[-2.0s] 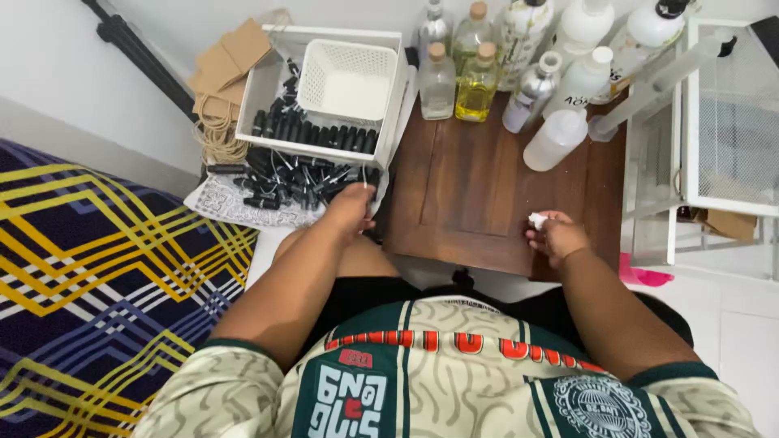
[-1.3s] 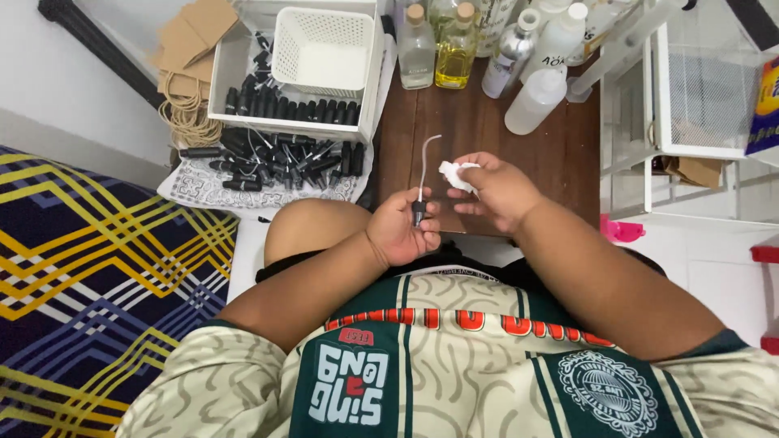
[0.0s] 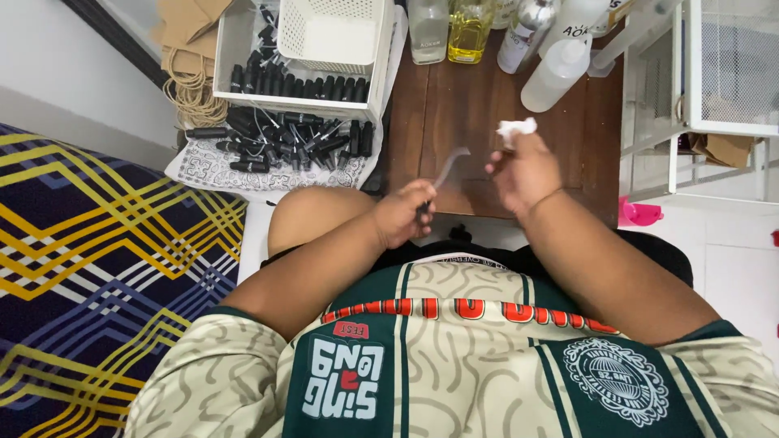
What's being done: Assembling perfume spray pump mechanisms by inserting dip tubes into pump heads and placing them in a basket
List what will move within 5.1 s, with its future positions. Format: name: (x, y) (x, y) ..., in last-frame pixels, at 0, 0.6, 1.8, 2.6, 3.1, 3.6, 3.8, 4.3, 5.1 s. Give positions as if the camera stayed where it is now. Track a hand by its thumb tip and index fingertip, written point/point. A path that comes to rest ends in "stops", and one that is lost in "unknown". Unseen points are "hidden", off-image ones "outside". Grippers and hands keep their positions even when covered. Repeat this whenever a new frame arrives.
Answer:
black spray pump with dip tube: (425, 207) (438, 177) (381, 151) (419, 184) (423, 185) (417, 175) (417, 161) (453, 108) (479, 186)
crumpled white tissue: (516, 129) (460, 215) (457, 157) (447, 178) (442, 170) (449, 168) (451, 157) (493, 99) (526, 187)
left hand: (434, 191)/(435, 189) (438, 181)/(438, 168) (377, 141)/(380, 162) (434, 170)/(435, 169) (428, 163)/(440, 164) (436, 174)/(438, 163) (438, 159)/(436, 153) (496, 118)/(493, 102) (523, 190)/(511, 169)
right hand: (508, 136)/(511, 130) (443, 180)/(440, 196) (449, 159)/(464, 160) (431, 180)/(423, 153) (439, 176)/(433, 163) (441, 171)/(439, 166) (445, 159)/(442, 156) (509, 102)/(506, 102) (538, 198)/(537, 180)

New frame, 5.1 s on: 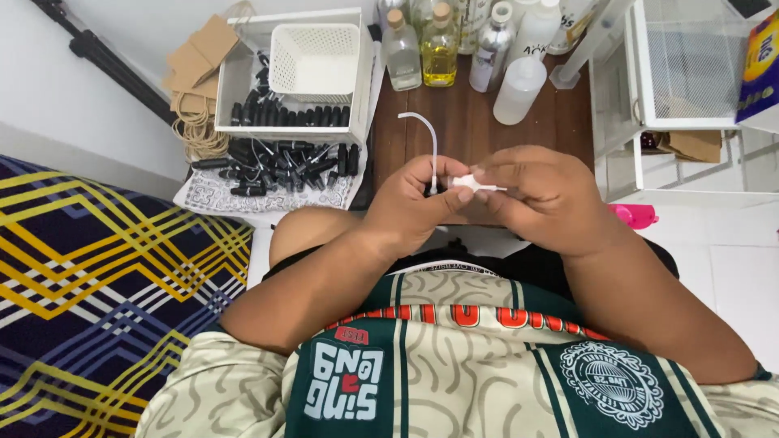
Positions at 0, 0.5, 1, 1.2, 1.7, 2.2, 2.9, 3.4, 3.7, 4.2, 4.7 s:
black spray pump with dip tube: (433, 187) (421, 181) (416, 183) (413, 181) (413, 186) (412, 191) (410, 179) stops
crumpled white tissue: (471, 184) (464, 177) (461, 172) (453, 173) (455, 177) (455, 183) (446, 172) (444, 180) (444, 172) (441, 177) (438, 171)
small clear plastic cap: (453, 183) (447, 174) (444, 176) (440, 170) hidden hidden hidden hidden hidden hidden hidden
left hand: (470, 188)/(462, 171) (445, 171)/(447, 159) (454, 184)/(435, 159) (448, 175)/(437, 157) (452, 179)/(444, 157) (450, 183)/(447, 157) (443, 180)/(434, 162) (438, 183)/(436, 173) (436, 177)/(435, 169) (441, 185)/(438, 174) (434, 173)/(434, 167)
right hand: (477, 191)/(474, 176) (467, 184)/(470, 171) (455, 193)/(466, 146) (462, 179)/(461, 163) (468, 174)/(462, 157) (465, 173)/(464, 180) (446, 181)/(453, 172) (445, 174)/(442, 176) (444, 171)/(445, 166) (440, 165)/(435, 163) (443, 175)/(434, 156)

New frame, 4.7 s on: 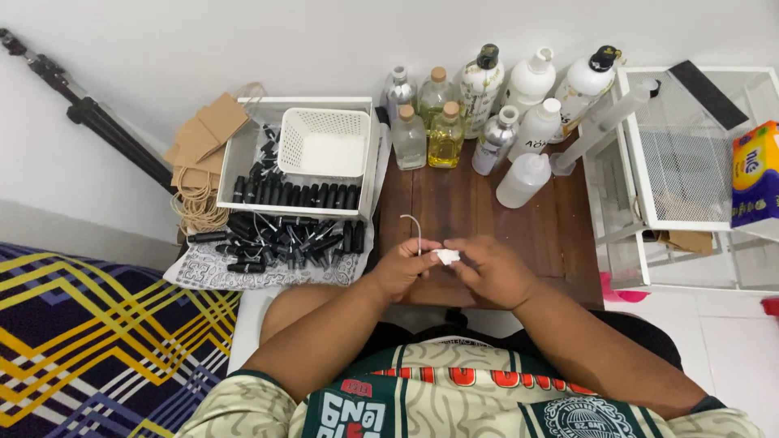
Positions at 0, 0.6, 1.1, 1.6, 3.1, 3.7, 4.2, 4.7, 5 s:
black spray pump with dip tube: (420, 255) (420, 254) (418, 256) (421, 249) hidden hidden hidden (408, 268) (375, 299)
crumpled white tissue: (447, 255) (449, 256) (445, 258) (448, 248) (484, 265) (497, 232) hidden hidden hidden
small white perforated basket: (324, 144) (324, 144) (324, 144) (324, 144) (325, 142) (360, 140) (445, 222) (451, 214) (450, 217)
small clear plastic cap: hidden hidden hidden hidden (469, 235) (489, 203) hidden hidden hidden
left hand: (441, 255)/(440, 247) (443, 257)/(442, 250) (438, 256)/(440, 251) (442, 252)/(442, 240) (326, 187)/(327, 169) (364, 192)/(366, 185) (439, 274)/(446, 262) (418, 276)/(410, 272) (381, 310)/(375, 303)
right hand: (454, 264)/(445, 244) (449, 262)/(449, 253) (447, 267)/(442, 253) (442, 257)/(439, 238) (470, 244)/(473, 240) (494, 207)/(493, 203) (472, 227)/(483, 203) (467, 257)/(465, 242) (471, 261)/(472, 260)

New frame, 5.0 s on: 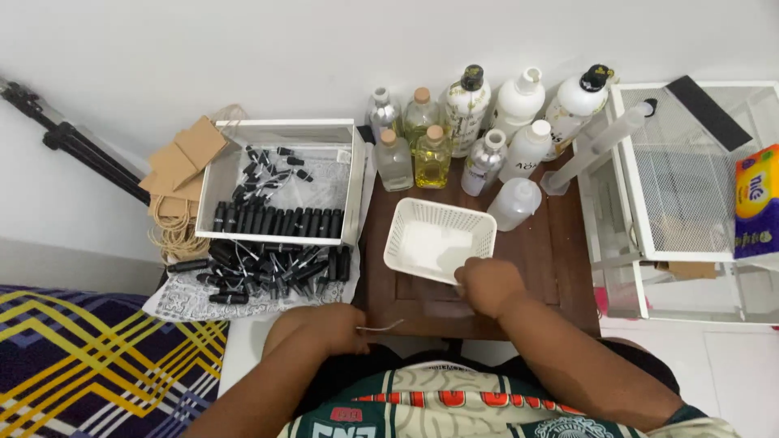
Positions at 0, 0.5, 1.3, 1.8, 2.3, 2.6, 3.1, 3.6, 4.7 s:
black spray pump with dip tube: (362, 328) (292, 329) (275, 337) (264, 338) (269, 321) (346, 268) (403, 273) (401, 266) (419, 274)
crumpled white tissue: hidden hidden (462, 217) (444, 261) (484, 250) (489, 255) (497, 262) (506, 271) hidden
left hand: (368, 342)/(362, 333) (294, 337)/(284, 328) (279, 354)/(270, 352) (280, 355)/(268, 343) (276, 321)/(273, 324) (346, 265)/(354, 261) (401, 262)/(409, 263) (394, 256)/(395, 252) (415, 266)/(415, 259)
right hand: (464, 286)/(465, 284) (457, 278)/(461, 276) (463, 221)/(456, 213) (429, 277)/(439, 261) (467, 254)/(479, 251) (577, 350)/(588, 342) (617, 341)/(624, 330) (485, 277)/(498, 264) (511, 289)/(497, 282)

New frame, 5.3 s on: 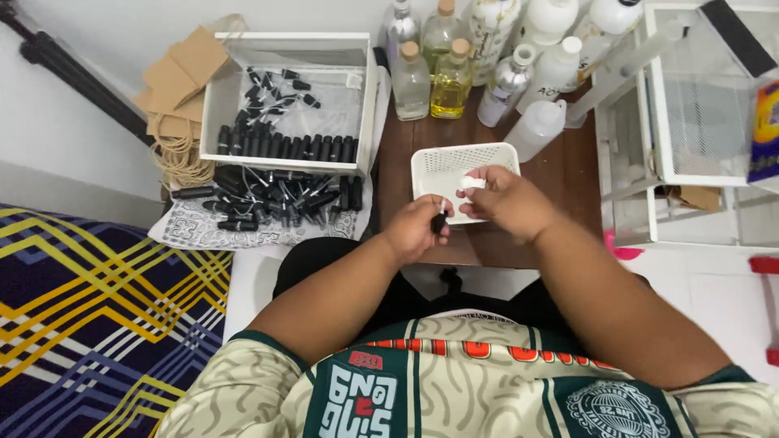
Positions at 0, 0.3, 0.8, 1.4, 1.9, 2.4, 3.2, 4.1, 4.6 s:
black spray pump with dip tube: (438, 221) (431, 228) (431, 241) (437, 232) (435, 217) (433, 204) (427, 199) (434, 206) (438, 211)
crumpled white tissue: (472, 184) (450, 201) (447, 219) (511, 178) (452, 217) (485, 171) (486, 158) (468, 212) (469, 202)
left hand: (443, 205)/(451, 205) (440, 210)/(444, 216) (441, 226)/(441, 234) (449, 217)/(451, 224) (446, 219)/(446, 227) (439, 191)/(447, 201) (428, 181)/(443, 183) (452, 198)/(450, 204) (440, 204)/(458, 202)
right hand: (466, 190)/(465, 179) (447, 203)/(443, 194) (444, 220)/(438, 216) (511, 179)/(505, 174) (456, 207)/(456, 218) (486, 172)/(481, 173) (476, 160)/(477, 159) (462, 197)/(457, 184) (461, 181)/(464, 185)

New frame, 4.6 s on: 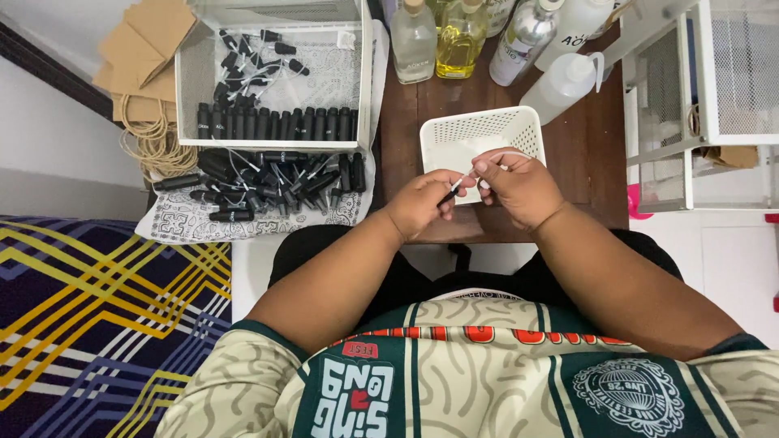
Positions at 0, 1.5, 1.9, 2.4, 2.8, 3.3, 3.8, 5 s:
black spray pump with dip tube: (449, 195) (454, 182) (454, 185) (461, 188) (459, 190) (453, 181) (483, 153) (453, 141)
crumpled white tissue: (483, 184) (486, 180) (474, 183) (473, 189) (477, 196) (487, 185) hidden (491, 197)
left hand: (451, 187)/(469, 183) (460, 190)/(453, 166) (460, 193)/(459, 177) (458, 191)/(460, 180) (463, 198)/(466, 185) (457, 187)/(458, 173) (450, 185)/(460, 164) (364, 179)/(364, 174)
right hand: (475, 162)/(477, 165) (490, 178)/(480, 162) (481, 182)/(467, 167) (468, 191)/(462, 184) (476, 185)/(476, 177) (476, 181)/(471, 182) (506, 158)/(499, 157) (487, 201)/(486, 195)

